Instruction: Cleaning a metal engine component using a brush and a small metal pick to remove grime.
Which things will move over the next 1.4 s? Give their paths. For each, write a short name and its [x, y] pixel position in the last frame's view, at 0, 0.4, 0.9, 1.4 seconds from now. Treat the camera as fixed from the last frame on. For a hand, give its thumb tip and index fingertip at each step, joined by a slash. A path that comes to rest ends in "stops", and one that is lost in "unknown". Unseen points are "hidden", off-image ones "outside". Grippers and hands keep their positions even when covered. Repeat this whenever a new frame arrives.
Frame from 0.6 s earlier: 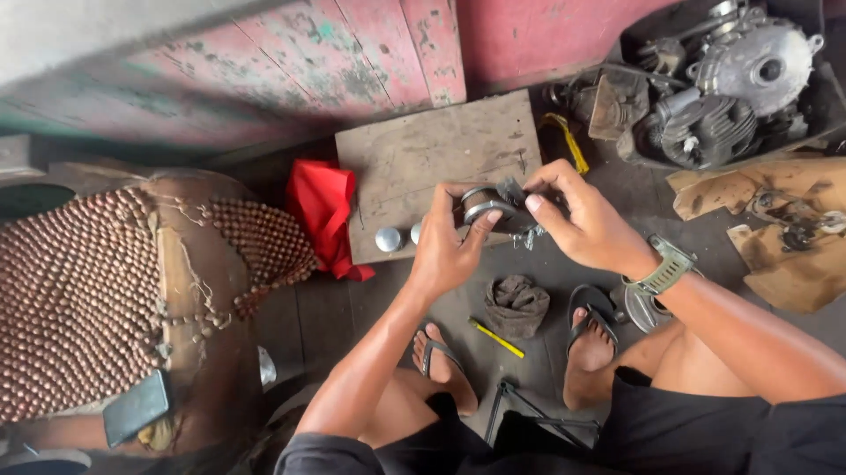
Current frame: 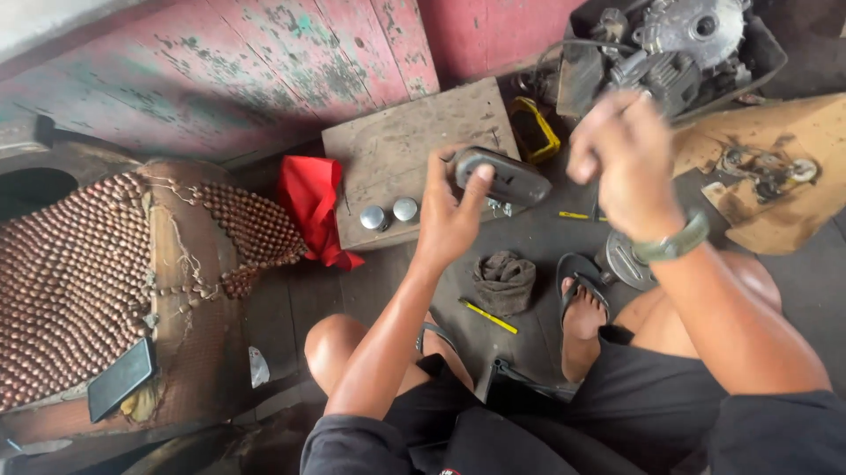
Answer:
oval metal engine component: [502, 177] [495, 182] [485, 176] [481, 163]
small dark cleaning brush: [603, 185] [646, 143] [523, 168] [531, 151]
right hand: [591, 104]/[595, 130] [696, 56]/[699, 55] [528, 174]/[527, 156] [528, 156]/[528, 140]

